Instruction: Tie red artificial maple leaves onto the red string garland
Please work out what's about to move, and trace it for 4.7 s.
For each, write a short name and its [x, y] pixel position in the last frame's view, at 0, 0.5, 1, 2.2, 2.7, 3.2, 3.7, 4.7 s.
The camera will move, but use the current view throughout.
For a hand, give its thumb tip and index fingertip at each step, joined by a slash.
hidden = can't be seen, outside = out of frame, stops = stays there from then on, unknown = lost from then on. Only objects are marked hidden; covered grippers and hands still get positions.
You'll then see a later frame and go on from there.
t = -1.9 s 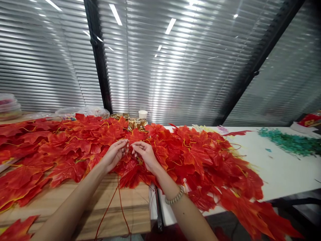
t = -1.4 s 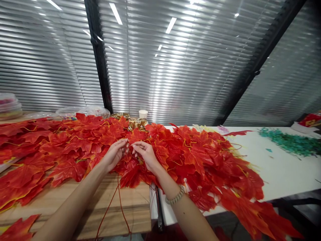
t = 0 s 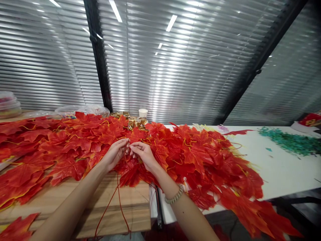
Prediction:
red string: [118, 183] [118, 184] [118, 184] [118, 185] [117, 185] [114, 188] [112, 193] [111, 194]

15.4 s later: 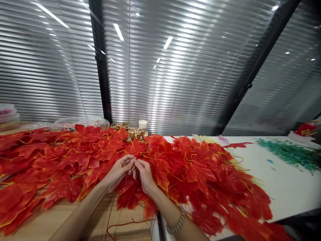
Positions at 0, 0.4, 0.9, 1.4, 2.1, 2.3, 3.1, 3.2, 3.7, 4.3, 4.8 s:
red string: [110, 214] [109, 214] [134, 159] [134, 156] [131, 161] [130, 160] [130, 162] [129, 158] [131, 158] [135, 156] [134, 155]
right hand: [134, 161]/[132, 171] [135, 159]/[133, 170] [134, 159]/[133, 167] [135, 159]/[134, 170] [130, 164]/[131, 173] [130, 163]/[129, 173] [126, 166]/[131, 173] [127, 164]/[130, 173] [131, 161]/[127, 173] [134, 159]/[132, 172] [137, 157]/[138, 169]

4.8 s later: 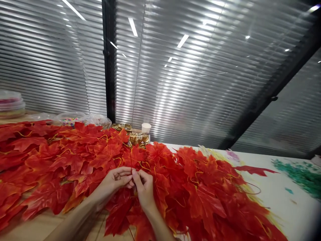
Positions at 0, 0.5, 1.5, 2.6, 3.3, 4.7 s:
red string: [131, 167] [136, 170] [139, 173] [131, 169] [131, 162] [130, 158]
left hand: [133, 177]/[135, 172] [137, 183]/[140, 171] [138, 181]/[139, 180] [130, 172]/[130, 168] [120, 164]/[122, 157] [104, 155]/[103, 154]
right hand: [135, 171]/[134, 186] [137, 172]/[136, 183] [141, 169]/[138, 168] [131, 173]/[127, 170] [138, 168]/[137, 171] [159, 165]/[155, 167]

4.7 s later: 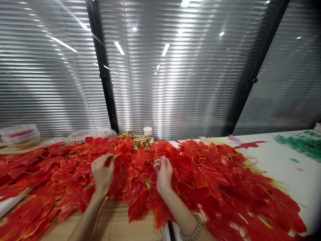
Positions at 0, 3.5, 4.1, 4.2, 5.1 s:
red string: [138, 155] [147, 189] [113, 210] [117, 216] [120, 210]
right hand: [163, 156]/[161, 160] [144, 164]/[140, 168] [144, 169]/[142, 166] [143, 169]/[142, 167] [144, 170]/[145, 167]

